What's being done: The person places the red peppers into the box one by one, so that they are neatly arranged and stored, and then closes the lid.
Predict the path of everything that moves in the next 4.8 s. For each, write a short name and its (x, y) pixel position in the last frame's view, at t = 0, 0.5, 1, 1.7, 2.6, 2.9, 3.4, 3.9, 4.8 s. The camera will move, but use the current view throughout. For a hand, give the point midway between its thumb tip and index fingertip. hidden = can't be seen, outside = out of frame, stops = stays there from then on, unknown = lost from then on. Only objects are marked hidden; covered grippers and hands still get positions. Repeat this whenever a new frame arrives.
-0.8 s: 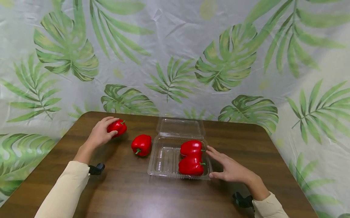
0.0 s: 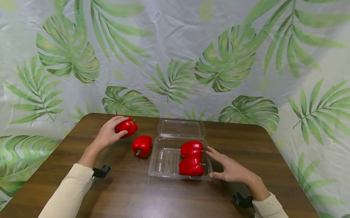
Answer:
red bell pepper: (127, 128) (137, 128) (147, 133) (166, 145) (169, 149) stops
left hand: (131, 125) (141, 128) (152, 134) (169, 147) (174, 150) (174, 150) unknown

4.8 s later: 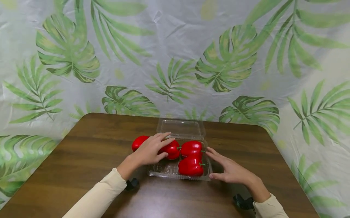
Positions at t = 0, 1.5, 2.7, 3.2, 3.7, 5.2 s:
left hand: (174, 145) (147, 145) (143, 141) stops

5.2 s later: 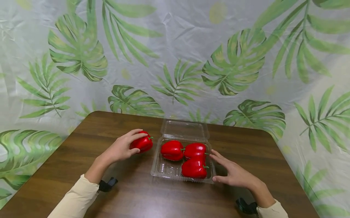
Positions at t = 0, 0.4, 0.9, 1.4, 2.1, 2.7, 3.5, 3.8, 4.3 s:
red bell pepper: (142, 142) (150, 144) (159, 150) (166, 156) (170, 163) (171, 165) (174, 167) stops
left hand: (147, 143) (155, 146) (163, 152) (170, 157) (174, 164) (176, 165) (178, 166) (178, 166) (183, 166)

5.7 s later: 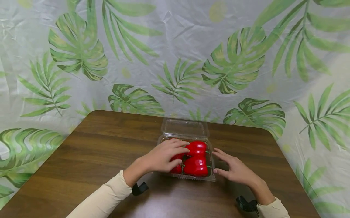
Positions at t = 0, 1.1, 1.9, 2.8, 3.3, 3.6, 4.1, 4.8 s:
clear plastic clamshell box: (185, 150) (185, 150) (184, 149) (185, 143) (185, 141) stops
left hand: (187, 155) (162, 124) (166, 127) (166, 119) (166, 114) stops
right hand: (214, 160) (214, 134) (208, 131) (210, 128) (213, 118) stops

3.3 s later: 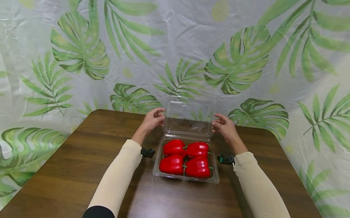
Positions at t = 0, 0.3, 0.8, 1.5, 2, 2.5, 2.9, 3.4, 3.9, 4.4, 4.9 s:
left hand: (167, 114) (168, 113) (168, 113) (168, 113) (168, 114) (167, 119) (164, 119) (164, 118) (163, 122) stops
right hand: (215, 119) (215, 119) (216, 120) (217, 119) (217, 121) (218, 127) (219, 133) (220, 131) (224, 130) stops

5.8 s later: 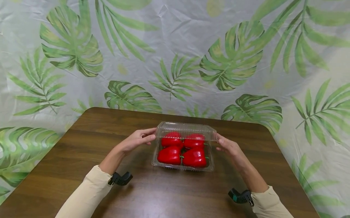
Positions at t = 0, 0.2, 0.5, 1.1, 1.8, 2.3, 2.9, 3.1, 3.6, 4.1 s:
left hand: (159, 132) (160, 134) (159, 138) (159, 149) (158, 151) (159, 159) stops
right hand: (218, 137) (218, 139) (217, 143) (214, 154) (212, 156) (211, 160) stops

